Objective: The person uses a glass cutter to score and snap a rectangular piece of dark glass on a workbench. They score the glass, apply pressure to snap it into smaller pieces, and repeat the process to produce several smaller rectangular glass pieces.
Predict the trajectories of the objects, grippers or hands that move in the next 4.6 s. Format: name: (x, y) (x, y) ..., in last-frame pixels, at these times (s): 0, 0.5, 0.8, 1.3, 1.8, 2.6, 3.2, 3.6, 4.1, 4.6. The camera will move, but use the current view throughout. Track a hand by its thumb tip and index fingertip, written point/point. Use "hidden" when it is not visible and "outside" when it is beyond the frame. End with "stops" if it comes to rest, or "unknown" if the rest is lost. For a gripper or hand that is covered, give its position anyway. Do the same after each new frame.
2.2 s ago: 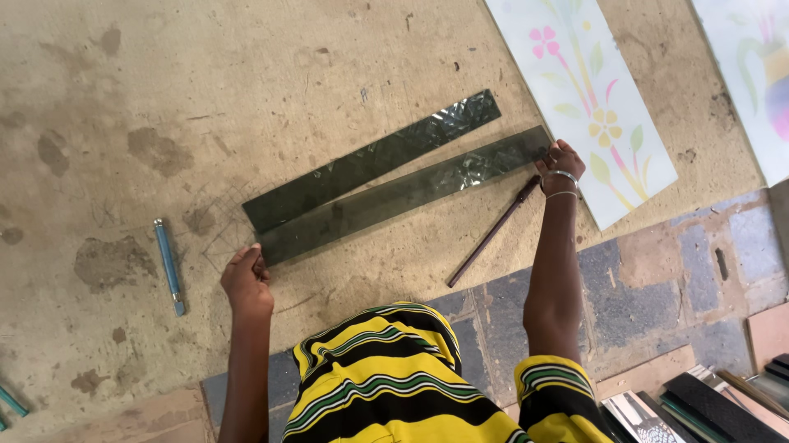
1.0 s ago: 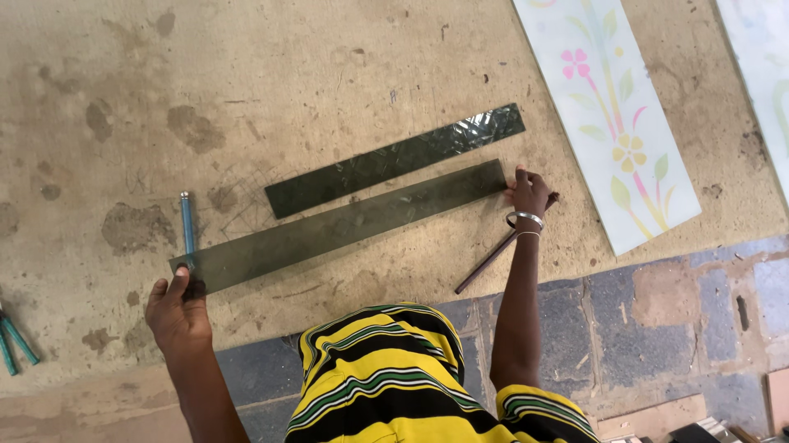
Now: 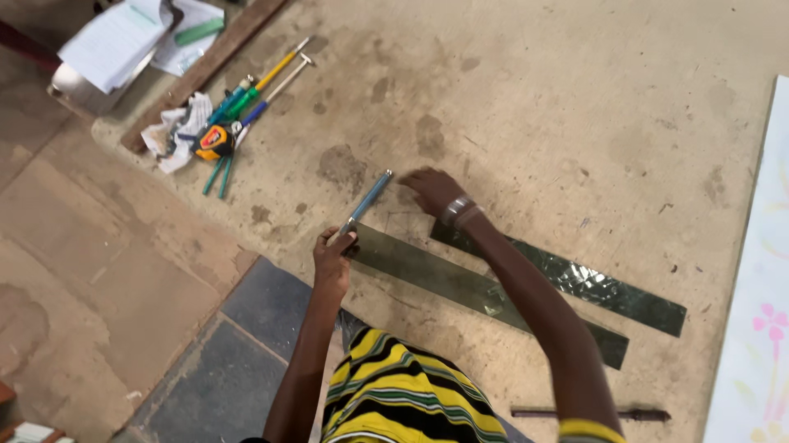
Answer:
long dark glass strip: (483, 295) (472, 282) (479, 279) (475, 250) (460, 261) (580, 359) (465, 282) (453, 269) (441, 284) (444, 282)
blue glass cutter: (369, 201) (384, 189) (531, 202) (602, 328) (583, 323) (721, 400) (577, 346) (455, 322) (390, 282) (406, 277)
left hand: (349, 235)/(336, 227) (347, 237)/(332, 231) (355, 223)/(339, 216) (365, 188)/(350, 179) (357, 205)/(346, 197) (405, 312)/(394, 317) (340, 213)/(325, 208) (341, 196)/(322, 189) (346, 211)/(328, 203) (346, 213)/(328, 204)
right hand: (413, 196)/(399, 180) (404, 188)/(397, 183) (515, 208)/(526, 205) (632, 336)/(629, 330) (624, 328)/(619, 320) (608, 351)/(599, 338) (620, 369)/(606, 348) (498, 334)/(471, 315) (424, 294)/(400, 284) (432, 292)/(411, 282)

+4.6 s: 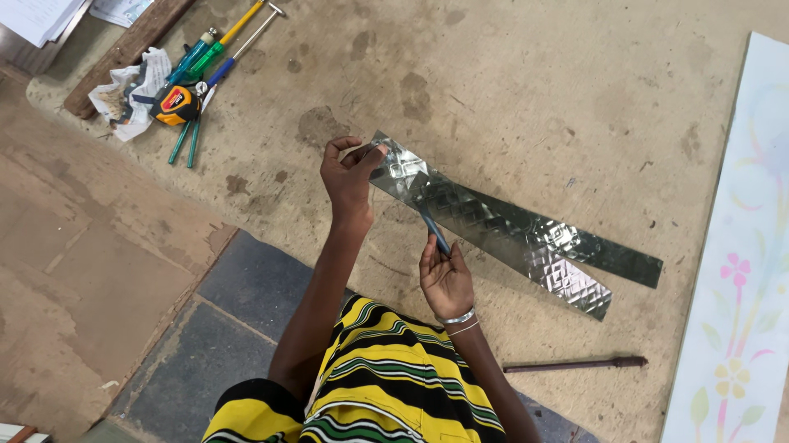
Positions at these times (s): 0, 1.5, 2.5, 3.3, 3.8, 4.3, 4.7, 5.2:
blue glass cutter: (433, 226) (440, 230) (434, 227) (417, 231) (415, 231) (419, 229) stops
left hand: (381, 149)/(359, 139) (383, 149)/(361, 141) (381, 149)/(359, 141) (360, 163)/(342, 160) stops

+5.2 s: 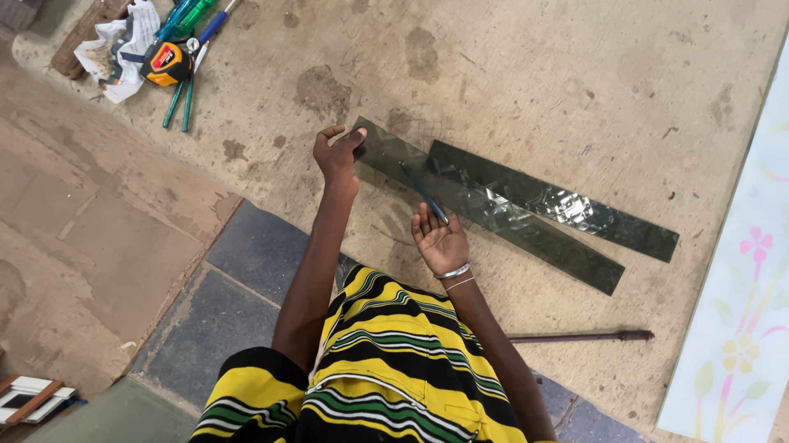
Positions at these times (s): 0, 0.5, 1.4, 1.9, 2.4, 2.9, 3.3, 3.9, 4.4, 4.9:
long dark glass strip: (485, 207) (484, 206) (484, 208) (484, 207) (485, 207) (513, 222) (513, 222) (513, 222) (518, 228) (516, 239)
blue glass cutter: (425, 194) (425, 195) (422, 197) (421, 200) (425, 199) (425, 216) (441, 229) (455, 235) (457, 244) (457, 245)
left hand: (362, 132)/(342, 128) (360, 134)/(340, 129) (361, 134)/(341, 129) (362, 133)/(341, 129) (362, 131)/(341, 127) (366, 119)/(344, 111) (342, 132)/(317, 111) (421, 191)/(451, 143) (422, 195)/(452, 152) (451, 171)/(454, 139)
right hand: (455, 211)/(436, 205) (455, 212)/(433, 205) (452, 213)/(432, 205) (453, 213)/(430, 206) (455, 214)/(434, 207) (457, 231)/(434, 223) (474, 244)/(451, 236) (489, 246)/(466, 238) (494, 256)/(469, 247) (495, 258)/(469, 250)

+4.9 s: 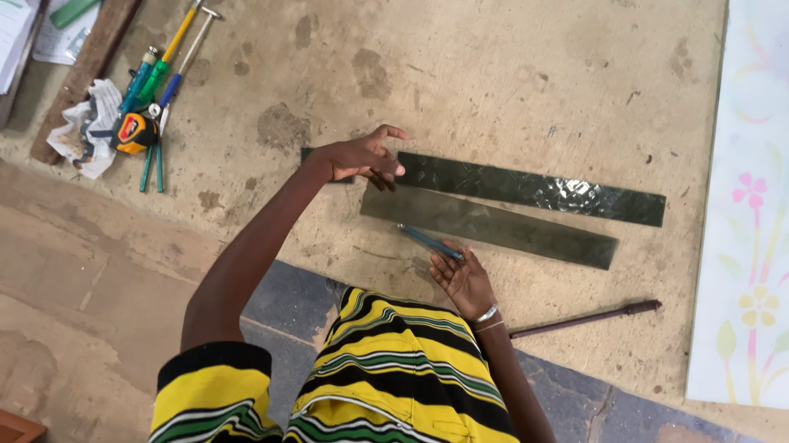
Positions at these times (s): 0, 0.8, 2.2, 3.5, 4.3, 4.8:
long dark glass strip: (491, 225) (492, 232) (500, 220) (477, 185) stops
blue glass cutter: (432, 242) (436, 243) (439, 233) (444, 194) (438, 194) (446, 195)
left hand: (400, 172)/(403, 139) (396, 180)/(396, 171) (388, 197)/(384, 196) (370, 143)/(366, 142) stops
right hand: (470, 248)/(445, 244) (478, 248)/(452, 246) (486, 240)/(458, 233) (470, 209)/(455, 202) (471, 210)/(457, 204) (476, 213)/(462, 207)

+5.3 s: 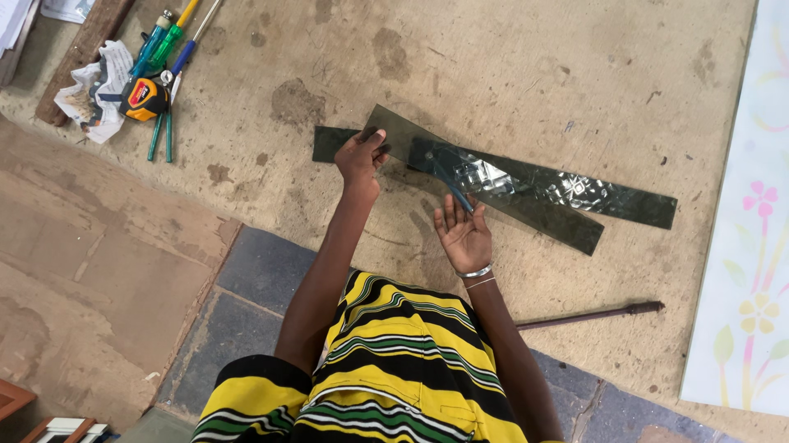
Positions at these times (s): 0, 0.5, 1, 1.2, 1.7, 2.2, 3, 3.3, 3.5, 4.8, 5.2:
long dark glass strip: (485, 182) (511, 200) (511, 200) (511, 200) (511, 200) (512, 197) (510, 209) (509, 209) (507, 212) (492, 172) (472, 168)
blue glass cutter: (452, 185) (445, 191) (441, 205) (448, 209) (464, 219) (474, 225) (446, 238) (436, 230) (435, 225) (431, 202) (432, 186)
small dark glass piece: hidden (396, 126) (358, 133) (358, 136) (379, 141) stops
left hand: (380, 133)/(375, 131) (374, 122)/(370, 123) (343, 136)/(336, 134) (334, 147)/(319, 139) (438, 174)/(462, 130) (439, 178)/(469, 136) (444, 205)/(478, 154) (463, 225)/(475, 155) (450, 218)/(472, 158) (419, 136)/(396, 108) (396, 130)/(370, 105)
right hand: (484, 206)/(471, 199) (480, 207)/(466, 198) (480, 215)/(459, 203) (486, 220)/(464, 208) (503, 232)/(483, 218) (513, 243)/(492, 227) (483, 228)/(460, 222) (465, 216)/(445, 209) (460, 211)/(445, 209) (461, 208)/(447, 201) (457, 190)/(443, 183)

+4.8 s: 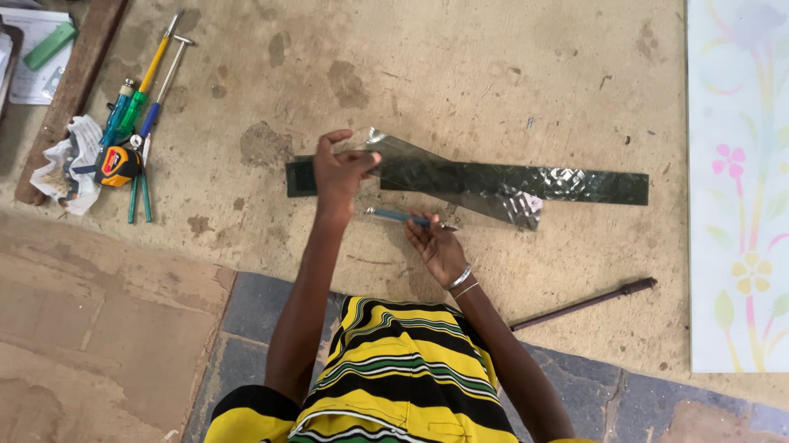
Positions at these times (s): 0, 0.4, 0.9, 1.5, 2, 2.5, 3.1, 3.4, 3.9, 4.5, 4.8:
long dark glass strip: (454, 181) (433, 181) (431, 182) (427, 185) (453, 187) (453, 187) (453, 187) (453, 187) (451, 183) (443, 195) (445, 194)
blue glass cutter: (406, 218) (407, 202) (425, 195) (426, 196) (411, 194) (397, 231) (394, 230) (394, 229) (394, 231) (403, 217) (431, 216)
small dark glass piece: hidden hidden hidden hidden (345, 155) (322, 166) (315, 168) stops
left hand: (377, 158)/(352, 135) (353, 156)/(325, 136) (346, 157)/(319, 139) (341, 159)/(315, 143) (323, 152)/(296, 138) (301, 164)/(277, 155) (366, 182)/(350, 137) (394, 177)/(415, 125) (392, 179)/(420, 133) (405, 179)/(382, 133) (399, 174)/(382, 147)
right hand: (436, 219)/(422, 215) (432, 201)/(417, 197) (442, 201)/(434, 192) (444, 205)/(433, 196) (444, 201)/(432, 194) (427, 223)/(410, 222) (424, 221)/(407, 222) (425, 220)/(406, 221) (425, 221)/(405, 222) (434, 218)/(412, 217) (455, 223)/(436, 218)

